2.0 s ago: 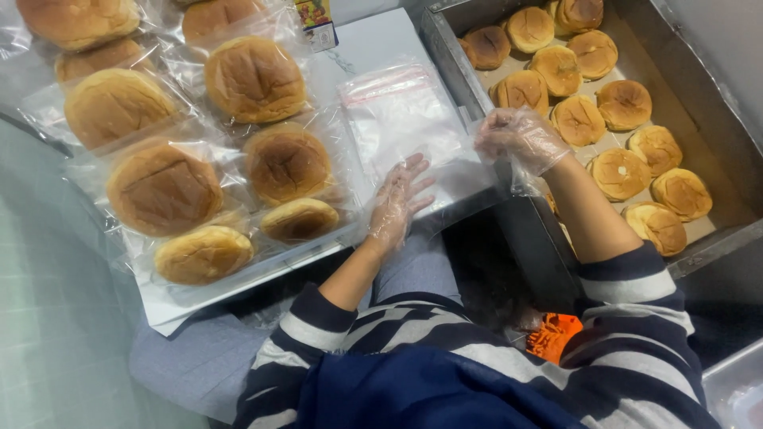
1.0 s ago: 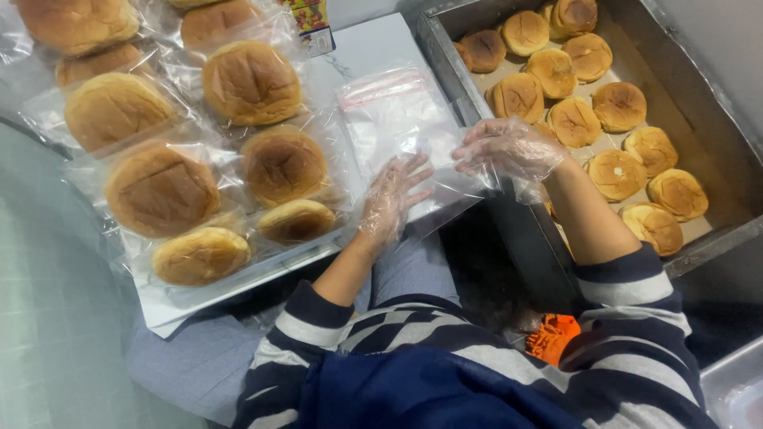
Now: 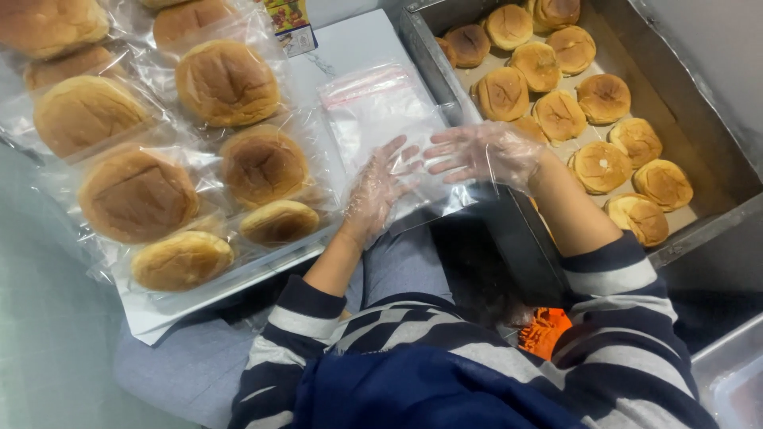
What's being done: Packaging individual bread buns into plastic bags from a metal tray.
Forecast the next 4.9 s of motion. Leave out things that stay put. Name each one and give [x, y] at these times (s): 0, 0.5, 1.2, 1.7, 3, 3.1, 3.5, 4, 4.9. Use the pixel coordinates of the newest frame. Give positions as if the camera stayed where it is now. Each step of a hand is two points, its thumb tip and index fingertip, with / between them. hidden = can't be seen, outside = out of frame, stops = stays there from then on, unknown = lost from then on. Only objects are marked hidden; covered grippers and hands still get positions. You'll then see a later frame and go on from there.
clear plastic bag: [436, 170] [433, 182] [431, 176] [427, 182] [438, 185] [440, 186] [431, 175] [428, 181] [422, 181]
golden bread bun with pale side: [637, 219] [637, 219] [637, 219] [637, 219] [637, 219] [637, 219] [637, 219] [637, 219] [645, 182]
left hand: [379, 143]/[403, 136] [366, 153]/[406, 138] [363, 164]/[390, 143] [360, 160]/[389, 148] [409, 164]/[407, 146] [413, 164]/[410, 153] [396, 150]/[401, 146] [390, 155]/[393, 151] [384, 157]/[387, 151]
right hand: [470, 145]/[431, 141] [516, 187]/[430, 146] [450, 141]/[409, 150] [442, 139]/[396, 155] [444, 133]/[393, 171] [446, 133]/[397, 177] [547, 93]/[486, 133] [679, 159]/[652, 146] [631, 171]/[654, 153]

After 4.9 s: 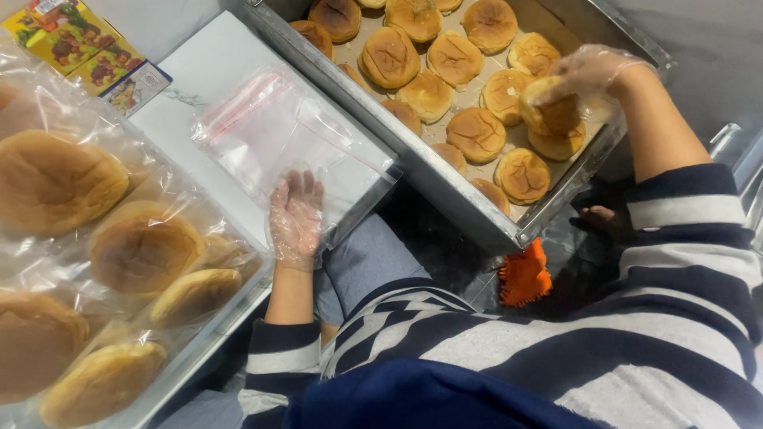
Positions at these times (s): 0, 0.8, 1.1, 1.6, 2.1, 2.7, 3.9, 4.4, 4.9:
golden bread bun: [522, 175] [522, 175] [522, 175] [522, 175] [523, 183] [522, 179] [474, 122] [474, 122] [465, 124]
golden bread bun with pale side: [550, 106] [537, 91] [506, 128] [559, 130] [556, 126] [556, 126] [551, 131] [514, 169] [496, 180]
right hand: [530, 104]/[548, 74] [536, 75]/[533, 69] [507, 109]/[503, 108] [527, 119]/[547, 115] [471, 195]/[472, 190] [508, 182]/[506, 164] [552, 139]/[559, 114] [514, 150]/[517, 140] [459, 123]/[490, 98]

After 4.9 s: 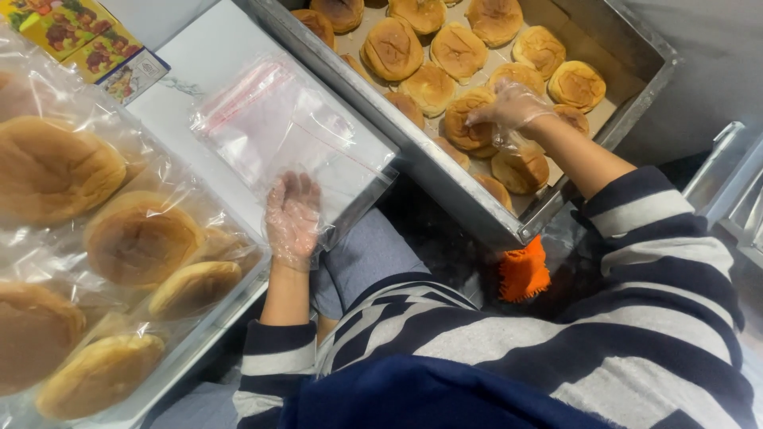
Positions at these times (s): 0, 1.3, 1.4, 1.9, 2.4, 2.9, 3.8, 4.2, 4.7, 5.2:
clear plastic bag: [334, 187] [332, 171] [331, 171] [332, 165] [336, 161] [347, 157] [326, 155] [342, 164] [319, 154] [314, 159]
golden bread bun: [472, 119] [375, 77] [372, 87] [355, 116] [356, 122] [354, 134] [325, 132] [343, 156] [323, 162] [321, 166]
left hand: [282, 181]/[284, 175] [282, 171]/[280, 170] [279, 173]/[277, 171] [272, 164]/[287, 146] [283, 164]/[301, 145] [294, 156]/[311, 138] [268, 162]/[288, 139] [300, 154]/[295, 155] [265, 154]/[272, 152] [263, 162]/[271, 163]
right hand: [467, 118]/[499, 93] [394, 65]/[395, 47] [388, 68]/[383, 57] [363, 99]/[354, 85] [363, 104]/[354, 90] [367, 100]/[364, 96] [359, 111]/[360, 108] [355, 119]/[361, 117] [356, 121]/[359, 113] [353, 128]/[350, 116]

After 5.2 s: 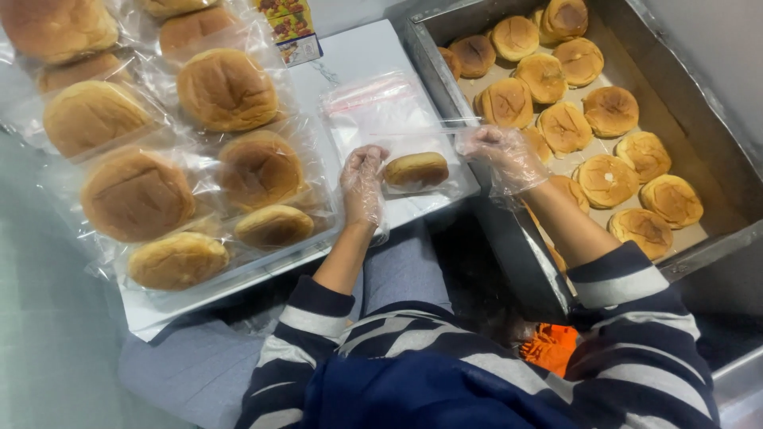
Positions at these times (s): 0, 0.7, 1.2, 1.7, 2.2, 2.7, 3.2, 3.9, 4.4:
clear plastic bag: [416, 161] [421, 160] [423, 163] [430, 170] [442, 184] outside [176, 14] [184, 18] [186, 22]
golden bread bun: [415, 170] [421, 171] [424, 171] [430, 169] [443, 182] outside [174, 14] [183, 18] [185, 22]
left hand: [375, 147]/[380, 150] [375, 146]/[364, 151] [380, 157]/[379, 148] [383, 159]/[384, 158] [373, 173]/[373, 175] [223, 223]/[225, 214] [242, 221]/[244, 221] [243, 217]/[246, 216] [369, 228]/[370, 212]
right hand: [460, 148]/[462, 138] [461, 138]/[472, 134] [464, 142]/[457, 127] [468, 142]/[467, 139] [471, 110]/[475, 128] outside outside outside [356, 18]/[365, 54]

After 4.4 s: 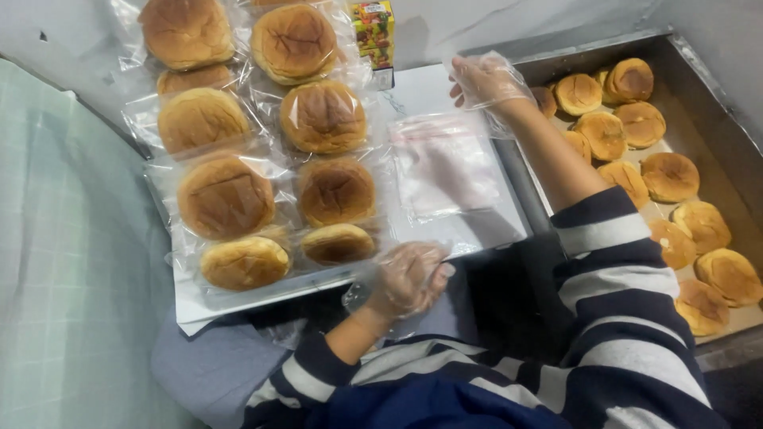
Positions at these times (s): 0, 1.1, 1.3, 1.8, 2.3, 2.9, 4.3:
clear plastic bag: [445, 164] [445, 164] [449, 166] [469, 248] [482, 221] [495, 236] [494, 227]
left hand: [443, 262]/[446, 247] [445, 210]/[443, 196] [463, 228]/[462, 209] [444, 221]/[429, 204] [448, 216]/[461, 198] [458, 218]/[471, 200] [460, 217]/[478, 201]
right hand: [452, 64]/[452, 96] [483, 171]/[490, 156] [498, 155]/[501, 143] [483, 264]/[473, 249] [548, 206]/[548, 189] [531, 222]/[533, 218] [550, 210]/[539, 210]

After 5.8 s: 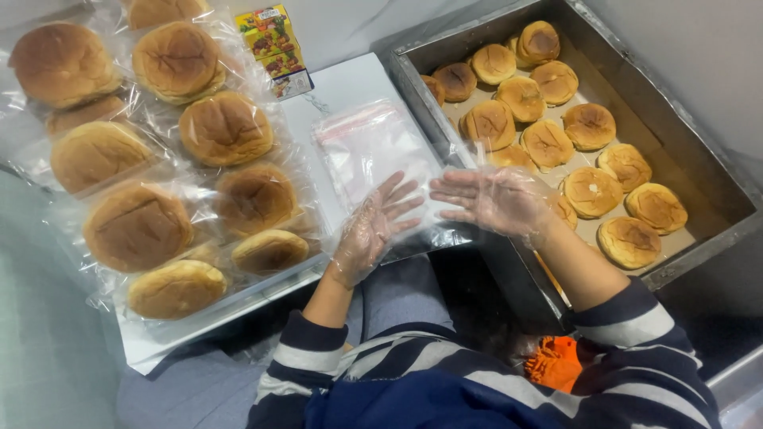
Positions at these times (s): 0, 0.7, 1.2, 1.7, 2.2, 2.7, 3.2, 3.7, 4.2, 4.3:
clear plastic bag: [427, 203] [428, 206] [429, 228] [432, 232] [440, 231] [444, 239] [421, 240] [404, 224] stops
left hand: [373, 189]/[401, 170] [376, 192]/[399, 179] [375, 200]/[416, 190] [384, 201]/[418, 185] [403, 201]/[425, 184] [408, 201]/[424, 182] [376, 194]/[395, 193] [351, 188]/[363, 185] stops
right hand: [489, 174]/[443, 174] [473, 187]/[433, 177] [462, 199]/[415, 206] [449, 193]/[405, 203] [452, 184]/[402, 218] [454, 187]/[403, 231] [465, 173]/[405, 218] [532, 107]/[515, 118] [503, 127]/[507, 115] [509, 122]/[513, 111]

